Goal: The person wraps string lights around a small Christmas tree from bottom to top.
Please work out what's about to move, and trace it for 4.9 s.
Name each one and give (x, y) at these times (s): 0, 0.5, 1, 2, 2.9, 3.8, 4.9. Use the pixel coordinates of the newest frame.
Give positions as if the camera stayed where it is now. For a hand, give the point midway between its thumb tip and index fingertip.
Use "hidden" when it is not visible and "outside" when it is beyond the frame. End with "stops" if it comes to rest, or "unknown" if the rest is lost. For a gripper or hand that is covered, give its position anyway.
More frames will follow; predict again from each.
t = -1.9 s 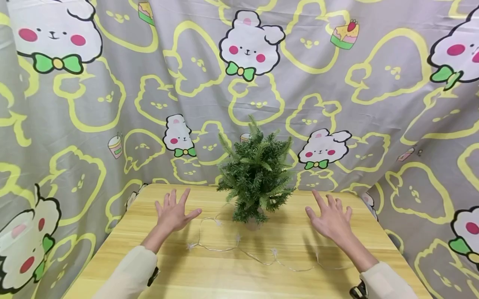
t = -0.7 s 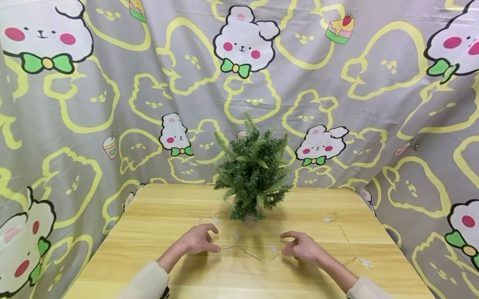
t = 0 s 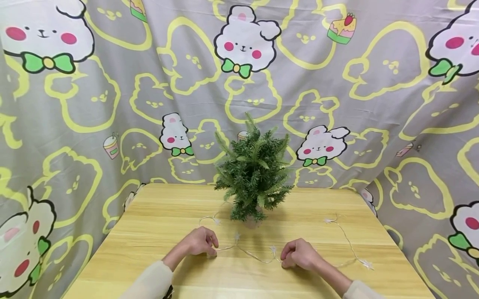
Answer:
white star string lights: (266, 262) (267, 262) (266, 252) (269, 205) (272, 199) (281, 197) (288, 201)
left hand: (215, 255) (213, 256) (210, 249) (208, 213) (203, 205) (189, 208) (189, 197)
right hand: (284, 266) (284, 267) (293, 259) (314, 210) (324, 202) (339, 199) (351, 196)

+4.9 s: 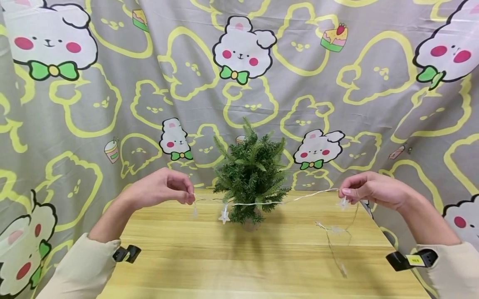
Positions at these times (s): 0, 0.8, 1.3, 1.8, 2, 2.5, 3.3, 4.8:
white star string lights: (284, 201) (302, 221) (305, 225) (312, 220) (310, 217) (310, 223) (311, 230) (301, 204)
left hand: (189, 199) (239, 208) (264, 201) (270, 189) (272, 183) (277, 184) (278, 191) (307, 185)
right hand: (345, 196) (349, 192) (350, 192) (349, 192) (348, 192) (348, 193) (349, 195) (321, 184)

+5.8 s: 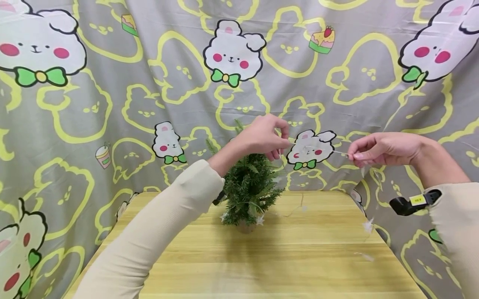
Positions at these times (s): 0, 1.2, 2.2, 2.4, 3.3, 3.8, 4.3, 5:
white star string lights: (296, 158) (277, 148) (275, 156) (272, 156) (262, 162) (277, 153) (275, 152) (269, 155)
left hand: (287, 144) (270, 92) (275, 114) (265, 117) (250, 133) (291, 131) (288, 116) (265, 110)
right hand: (357, 160) (353, 157) (298, 173) (308, 166) (349, 141) (349, 143) stops

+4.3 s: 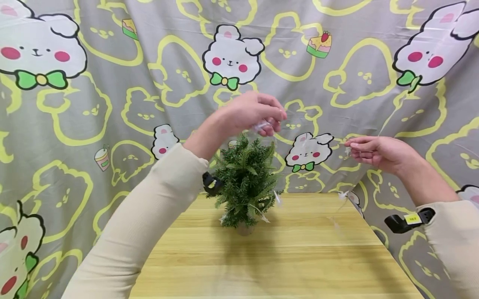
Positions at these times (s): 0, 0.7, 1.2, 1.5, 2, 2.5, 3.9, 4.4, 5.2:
white star string lights: (274, 154) (268, 157) (273, 156) (276, 154) (279, 154) (276, 153) (262, 152) (268, 157) (278, 153)
left hand: (287, 118) (264, 112) (277, 124) (288, 118) (285, 124) (278, 121) (268, 104) (260, 128) (290, 134)
right hand: (351, 144) (350, 146) (350, 149) (350, 149) (351, 149) (351, 150) (343, 148) (343, 150) (346, 154)

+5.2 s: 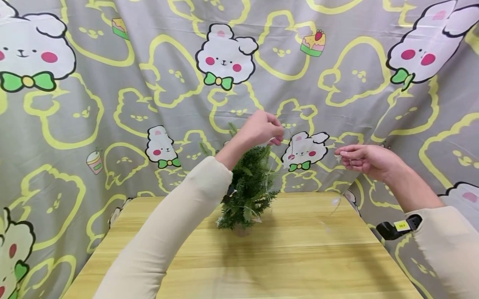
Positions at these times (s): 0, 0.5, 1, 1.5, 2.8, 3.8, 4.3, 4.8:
white star string lights: (272, 153) (283, 151) (287, 152) (268, 156) (268, 159) (272, 167) (271, 163) (267, 155)
left hand: (284, 133) (293, 131) (301, 126) (269, 124) (280, 130) (302, 152) (285, 133) (260, 116)
right hand: (341, 154) (339, 155) (340, 156) (338, 156) (328, 153) (324, 154) (324, 164) (323, 163)

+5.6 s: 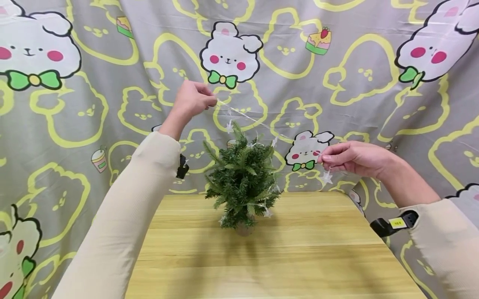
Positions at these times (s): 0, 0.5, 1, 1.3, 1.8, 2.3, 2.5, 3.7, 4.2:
white star string lights: (258, 145) (251, 145) (248, 148) (247, 148) (244, 161) (243, 162) (243, 172) (248, 183) (249, 182)
left hand: (213, 101) (192, 116) (183, 140) (182, 142) (177, 158) (175, 157) (176, 165) (216, 195) (222, 173)
right hand: (324, 161) (317, 162) (314, 151) (315, 136) (305, 158) (299, 171) (296, 178) (336, 144) (329, 149)

